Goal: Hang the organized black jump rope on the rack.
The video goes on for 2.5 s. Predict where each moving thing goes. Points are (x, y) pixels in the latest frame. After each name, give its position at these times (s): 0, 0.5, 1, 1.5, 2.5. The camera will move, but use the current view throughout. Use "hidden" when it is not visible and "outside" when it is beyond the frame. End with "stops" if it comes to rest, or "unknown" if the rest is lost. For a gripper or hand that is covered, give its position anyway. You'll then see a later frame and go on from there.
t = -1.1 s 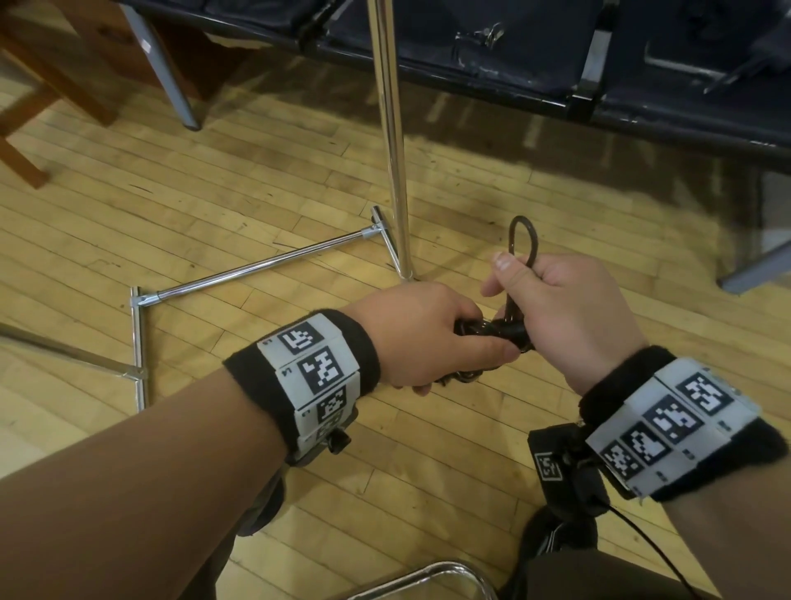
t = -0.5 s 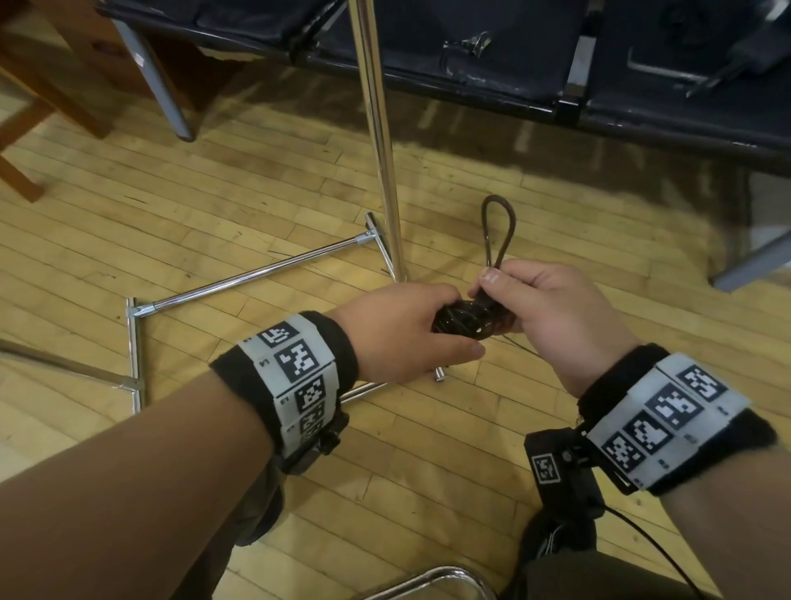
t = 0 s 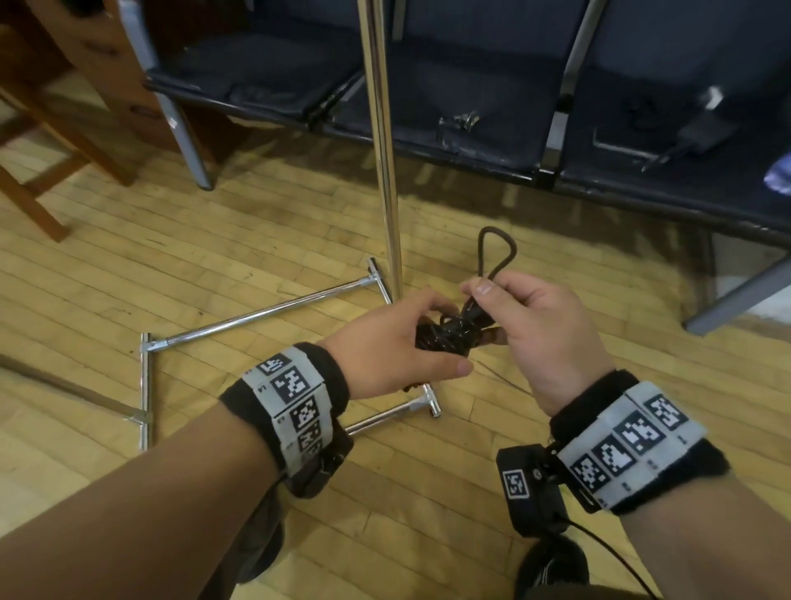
coiled black jump rope: (442, 336) (16, 97) hidden hidden hidden

